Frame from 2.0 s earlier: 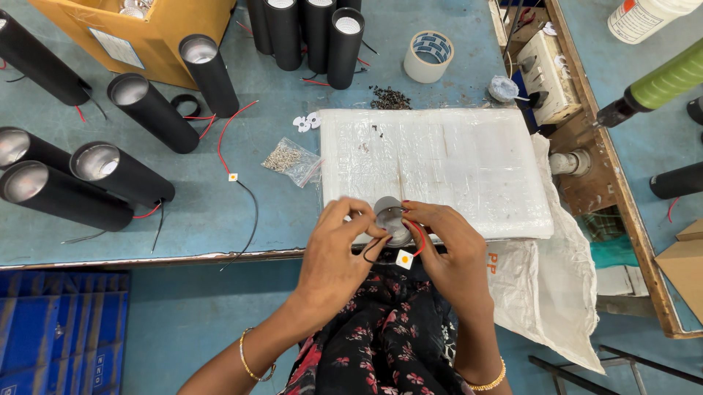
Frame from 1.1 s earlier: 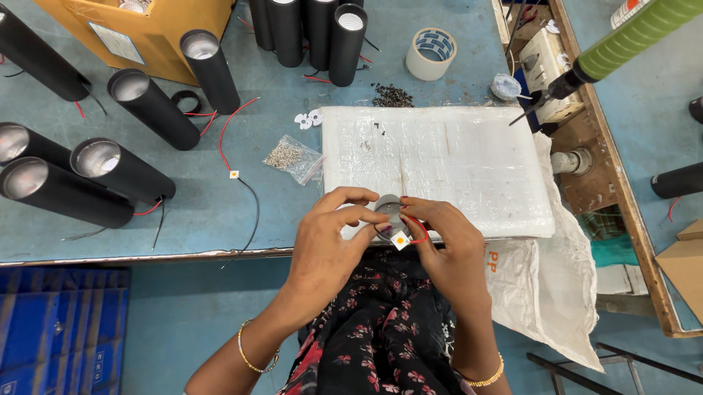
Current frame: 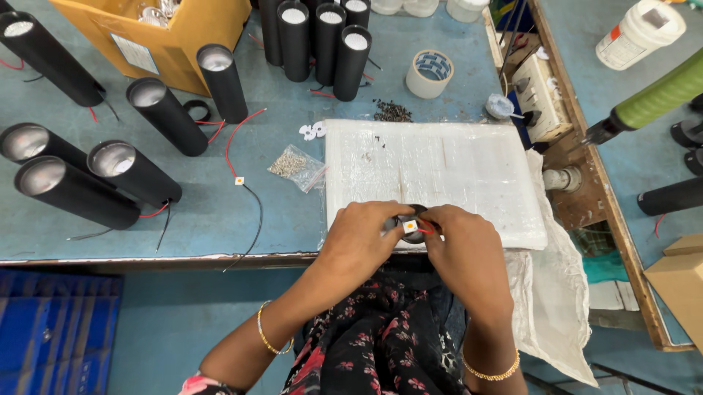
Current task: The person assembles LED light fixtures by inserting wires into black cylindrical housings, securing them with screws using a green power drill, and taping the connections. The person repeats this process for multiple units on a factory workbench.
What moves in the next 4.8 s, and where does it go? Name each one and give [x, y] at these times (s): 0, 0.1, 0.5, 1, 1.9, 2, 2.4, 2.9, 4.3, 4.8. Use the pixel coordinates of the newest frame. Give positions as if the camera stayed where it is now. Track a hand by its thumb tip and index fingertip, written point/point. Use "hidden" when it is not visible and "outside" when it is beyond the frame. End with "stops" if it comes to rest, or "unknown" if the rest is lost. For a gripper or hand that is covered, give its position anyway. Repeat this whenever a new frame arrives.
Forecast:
black cylindrical housing: [413, 225] [413, 220] [402, 208] [406, 206] [403, 202] [401, 203] [385, 208] stops
LED chip with red and black wires: [410, 227] [412, 221] [413, 189] [419, 181] [418, 182] [416, 190] [400, 184] [396, 182] [395, 187] [399, 186]
left hand: [402, 229]/[411, 211] [404, 222]/[412, 203] [400, 192]/[406, 179] [405, 185]/[414, 172] [408, 189]/[414, 178] [402, 192]/[409, 183] [388, 188]/[394, 182] [385, 187]/[390, 183] [387, 192]/[390, 187] [390, 191]/[394, 187]
right hand: [427, 228]/[423, 217] [428, 225]/[425, 213] [429, 196]/[431, 189] [427, 186]/[425, 175] [381, 225]/[387, 206] [378, 226]/[384, 206] [406, 191]/[408, 185] [480, 124]/[483, 109] [508, 108]/[502, 109] [508, 106]/[501, 103]

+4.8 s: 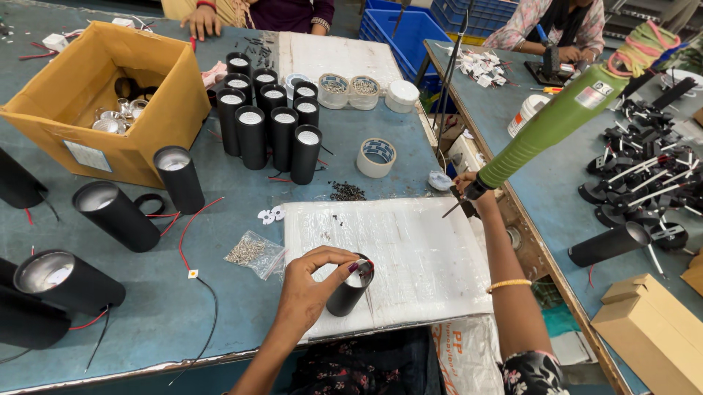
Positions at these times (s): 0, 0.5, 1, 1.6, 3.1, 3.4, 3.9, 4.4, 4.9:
LED chip with red and black wires: [360, 262] [361, 261] [362, 260] [361, 257] [363, 249] [364, 247] [363, 248] [354, 262] [350, 265]
small paste applicator stick: hidden [455, 179] [456, 190] [538, 209] [372, 260] [374, 259] [417, 205] [447, 169] hidden
left hand: [351, 268]/[355, 263] [352, 267]/[356, 263] [352, 267]/[356, 261] [348, 265]/[353, 259] [350, 248]/[362, 250] [351, 247]/[363, 247] [350, 253]/[359, 253] [341, 267]/[347, 262] [337, 270]/[343, 262]
right hand: [450, 177]/[444, 175] [461, 173]/[459, 171] [467, 184]/[465, 182] [552, 222]/[547, 215] [388, 280]/[384, 269] [396, 278]/[390, 268] [419, 221]/[418, 214] [458, 172]/[454, 165] [448, 180]/[444, 169]

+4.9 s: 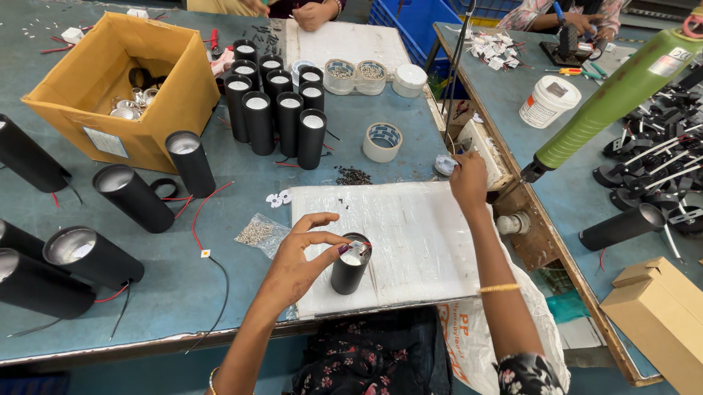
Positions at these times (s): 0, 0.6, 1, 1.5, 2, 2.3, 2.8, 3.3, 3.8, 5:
black cylindrical housing: [350, 266] [357, 263] [357, 263] [359, 262] [360, 262] [359, 262] [359, 262] [356, 262] [355, 263] [365, 287]
LED chip with red and black wires: [357, 247] [365, 244] [368, 243] [372, 244] [371, 244] [371, 243] [372, 243] [371, 240] [364, 234] [364, 283]
left hand: [343, 251]/[350, 244] [351, 249]/[358, 240] [355, 248]/[361, 241] [358, 251]/[365, 242] [359, 249]/[365, 241] [358, 250]/[365, 241] [358, 249]/[365, 241] [367, 244]/[365, 241] [362, 238]/[361, 230] [348, 286]/[346, 283]
right hand: [457, 165]/[452, 154] [417, 215]/[408, 205] [419, 245]/[414, 221] [416, 251]/[404, 252] [408, 250]/[421, 254] [410, 239]/[409, 241] [412, 237]/[403, 238] [384, 247]/[381, 238] [357, 277]/[358, 235] [370, 313]/[381, 276]

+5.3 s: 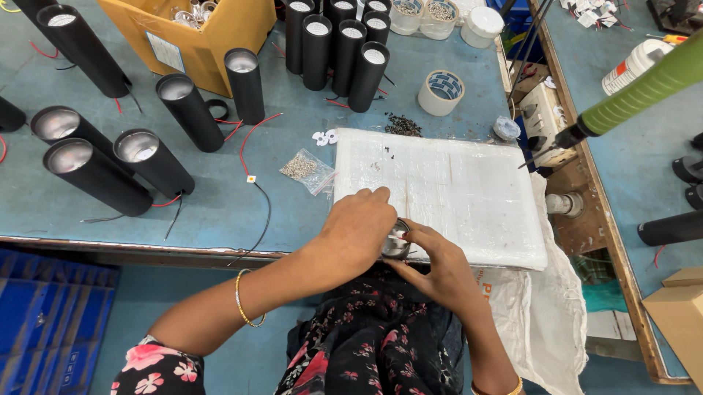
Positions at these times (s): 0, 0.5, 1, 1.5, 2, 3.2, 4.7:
black cylindrical housing: [395, 239] [397, 239] [401, 246] [403, 254] [409, 259] hidden hidden
left hand: [378, 233]/[380, 227] [390, 249]/[400, 240] [397, 249]/[392, 239] [385, 256]/[389, 245] [398, 254]/[399, 249] [398, 266]/[401, 254] [399, 265]/[405, 253]
right hand: [391, 265]/[408, 231] [396, 267]/[415, 233] [395, 273]/[413, 238] [397, 275]/[415, 250] [398, 271]/[413, 243] [403, 279]/[412, 243] [405, 283]/[412, 254]

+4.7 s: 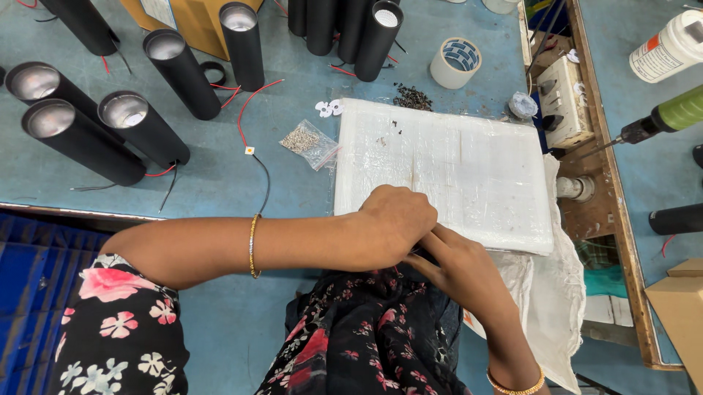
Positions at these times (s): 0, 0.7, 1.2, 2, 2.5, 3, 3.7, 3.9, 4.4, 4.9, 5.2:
left hand: [401, 246]/[407, 233] [401, 254]/[407, 234] [395, 250]/[399, 233] [408, 243]/[416, 230] [407, 240]/[409, 232] [410, 236]/[413, 230] [382, 260]/[378, 233] [372, 270]/[380, 249] [366, 268]/[379, 252] [374, 262]/[385, 246] [378, 260]/[389, 247]
right hand: [406, 264]/[415, 235] [404, 265]/[411, 242] [398, 260]/[406, 235] [405, 264]/[421, 233] [408, 262]/[418, 240] [411, 266]/[412, 244] [411, 268]/[402, 238] [409, 268]/[402, 238] [409, 271]/[404, 243] [412, 275]/[407, 252] [416, 271]/[408, 252]

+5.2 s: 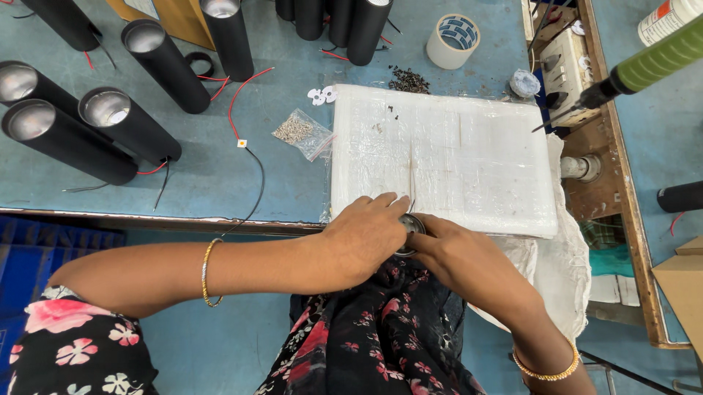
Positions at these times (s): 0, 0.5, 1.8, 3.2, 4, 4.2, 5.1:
white plastic LED holder: [328, 93] [328, 93] [328, 93] [341, 94] [409, 161] [408, 168] [401, 217]
left hand: [378, 249]/[389, 236] [389, 249]/[404, 230] [395, 262]/[411, 242] [398, 250]/[406, 221] [401, 259]/[413, 220] stops
right hand: [417, 260]/[408, 241] [401, 259]/[428, 199] [405, 266]/[423, 217] [345, 102]/[345, 101] [407, 180]/[409, 156] [445, 216]/[438, 180] [424, 240]/[417, 219]

